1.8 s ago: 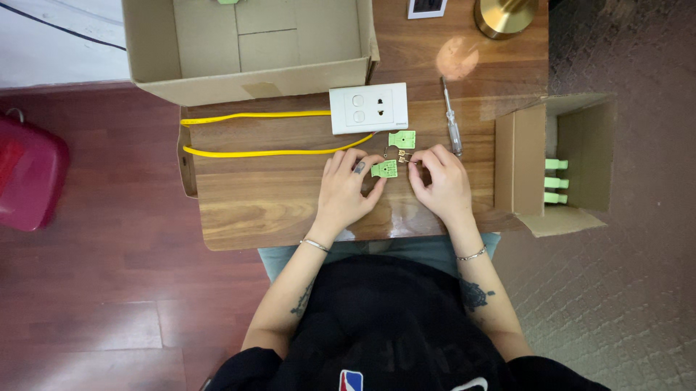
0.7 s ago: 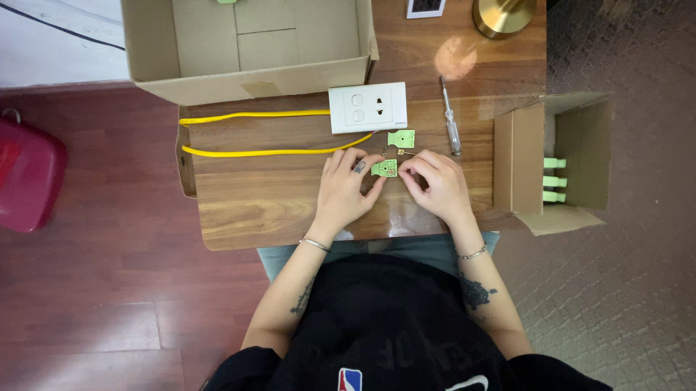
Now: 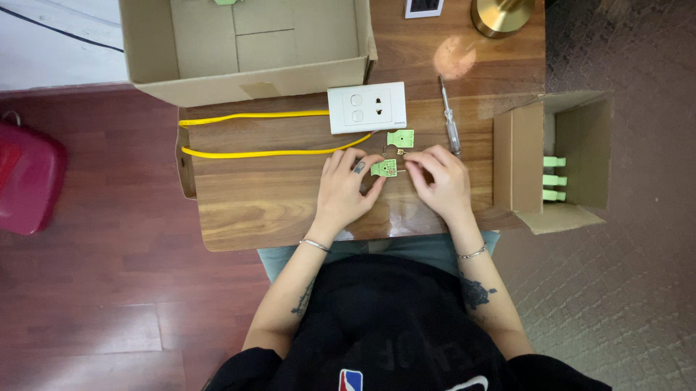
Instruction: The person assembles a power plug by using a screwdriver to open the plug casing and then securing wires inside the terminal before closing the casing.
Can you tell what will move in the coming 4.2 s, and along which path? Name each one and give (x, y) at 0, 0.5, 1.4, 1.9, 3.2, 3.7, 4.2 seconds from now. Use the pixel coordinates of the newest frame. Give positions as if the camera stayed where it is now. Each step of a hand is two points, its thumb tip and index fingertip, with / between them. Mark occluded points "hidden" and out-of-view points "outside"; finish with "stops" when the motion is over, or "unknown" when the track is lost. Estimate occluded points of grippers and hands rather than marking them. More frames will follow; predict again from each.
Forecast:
brass plug prong: (402, 151) (404, 152) (396, 166) stops
right hand: (406, 164)/(404, 161) (413, 156)/(412, 155) (405, 164)/(404, 164) (403, 166)/(397, 165) (416, 150)/(407, 138) (413, 152)/(414, 134) (409, 157)/(414, 135)

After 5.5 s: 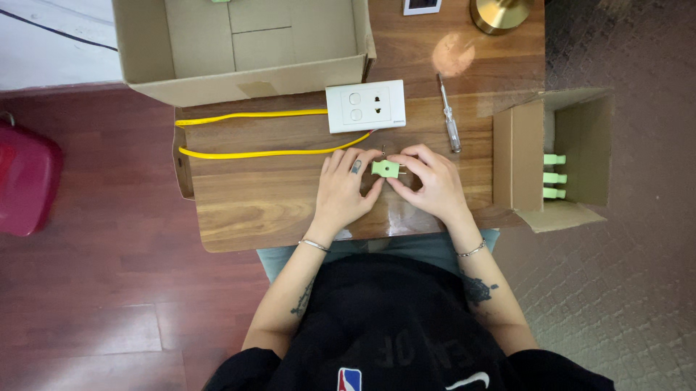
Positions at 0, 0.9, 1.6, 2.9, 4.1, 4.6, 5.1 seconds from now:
left hand: (380, 183)/(381, 156) (380, 174)/(377, 167) (377, 176)/(378, 170) (366, 163)/(365, 162) (383, 177)/(385, 165) stops
right hand: (389, 178)/(388, 159) (391, 176)/(389, 162) (391, 176)/(391, 168) (393, 174)/(392, 160) (393, 175)/(392, 160) (393, 175)/(391, 158) (399, 166)/(397, 149)

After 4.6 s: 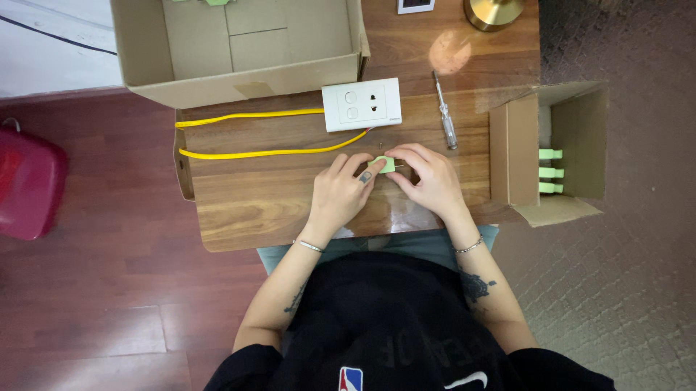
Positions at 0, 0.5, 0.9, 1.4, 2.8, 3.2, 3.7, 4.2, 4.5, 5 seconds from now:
green plug casing base: (385, 164) (386, 165) (372, 144) (369, 139) (378, 149) stops
green plug casing cover: (385, 164) (386, 165) (372, 144) (369, 139) (378, 149) stops
clear-handled screwdriver: (444, 111) (444, 111) (444, 111) (444, 111) (443, 111) (447, 114) (424, 161) (410, 166) stops
left hand: (371, 176)/(379, 166) (375, 175)/(381, 163) (372, 157)/(370, 146) (370, 151)/(368, 142) (375, 161)/(373, 150) stops
right hand: (389, 172)/(387, 155) (395, 163)/(393, 146) (390, 147)/(386, 144) (385, 144)/(384, 145) (437, 133)/(447, 124) (447, 133)/(460, 131) (435, 169)/(439, 164) (418, 173)/(420, 168) (417, 173)/(419, 169) (414, 173)/(417, 163)

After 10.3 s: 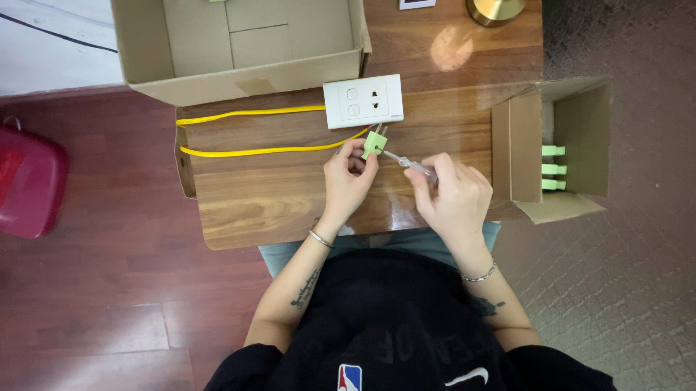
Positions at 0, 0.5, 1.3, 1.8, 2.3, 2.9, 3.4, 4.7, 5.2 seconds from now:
clear-handled screwdriver: (408, 164) (407, 162) (404, 164) (406, 164) (407, 164) (409, 166) (409, 166) (431, 161) (435, 127)
right hand: (409, 170)/(424, 170) (416, 174)/(418, 168) (409, 175)/(414, 170) (407, 169)/(421, 171) (411, 175)/(415, 169) (412, 176)/(416, 171) (413, 178)/(415, 171) (438, 164)/(443, 162) (438, 139)/(447, 138)

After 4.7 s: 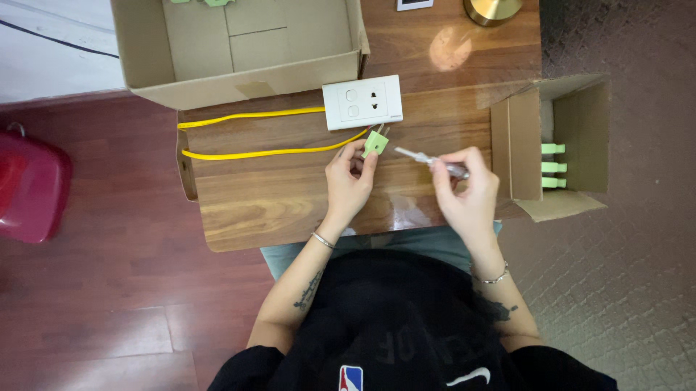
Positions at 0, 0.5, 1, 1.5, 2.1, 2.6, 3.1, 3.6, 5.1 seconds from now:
green plug casing base: (376, 143) (378, 147) (447, 145) hidden hidden (554, 154) (555, 154) (550, 153) (549, 152)
green plug casing cover: (376, 143) (378, 147) (447, 145) hidden hidden hidden hidden hidden hidden
clear-handled screwdriver: (430, 161) (433, 127) (415, 119) (427, 132) (436, 133) stops
left hand: (371, 154)/(369, 145) (376, 154)/(373, 149) (447, 157)/(446, 138) (583, 131)/(595, 128) (538, 140)/(533, 141) (539, 141)/(536, 145) (544, 135)/(543, 141) (539, 140)/(540, 144) (536, 141)/(534, 145)
right hand: (437, 163)/(442, 162) (437, 139)/(445, 137) (422, 145)/(434, 129) (433, 140)/(440, 127) (439, 138)/(446, 126) stops

